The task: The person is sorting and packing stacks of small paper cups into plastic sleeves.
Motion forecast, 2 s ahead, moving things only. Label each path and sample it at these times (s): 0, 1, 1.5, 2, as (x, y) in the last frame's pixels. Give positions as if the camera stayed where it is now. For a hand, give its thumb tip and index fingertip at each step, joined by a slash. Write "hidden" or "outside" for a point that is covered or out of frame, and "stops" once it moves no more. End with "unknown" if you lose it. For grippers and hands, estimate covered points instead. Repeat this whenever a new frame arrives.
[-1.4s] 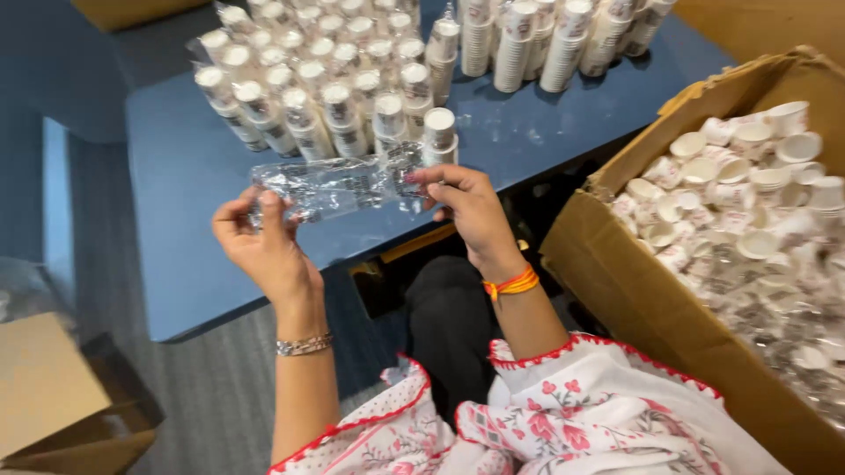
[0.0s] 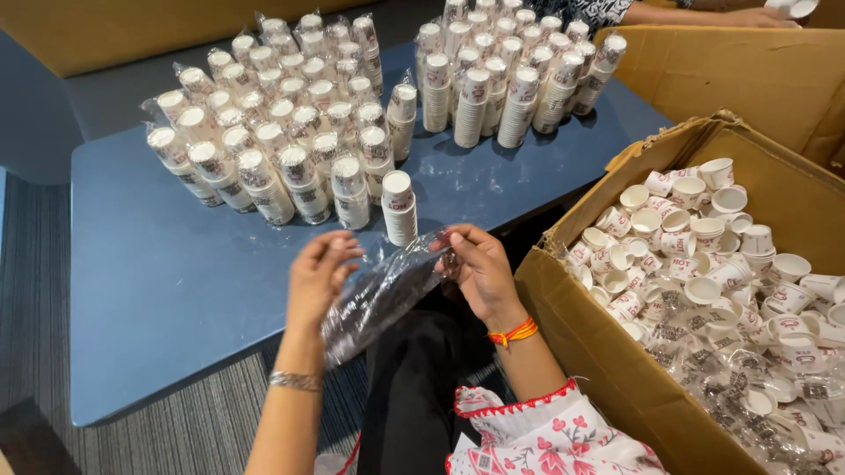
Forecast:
clear plastic sleeve: (383, 293) (404, 178) (397, 216) (396, 228)
left hand: (340, 241)/(347, 235) (379, 183)/(381, 189) (379, 209)/(386, 216) (389, 238)/(382, 232)
right hand: (462, 232)/(451, 232) (412, 183)/(412, 174) (418, 204)/(411, 197) (417, 240)/(413, 223)

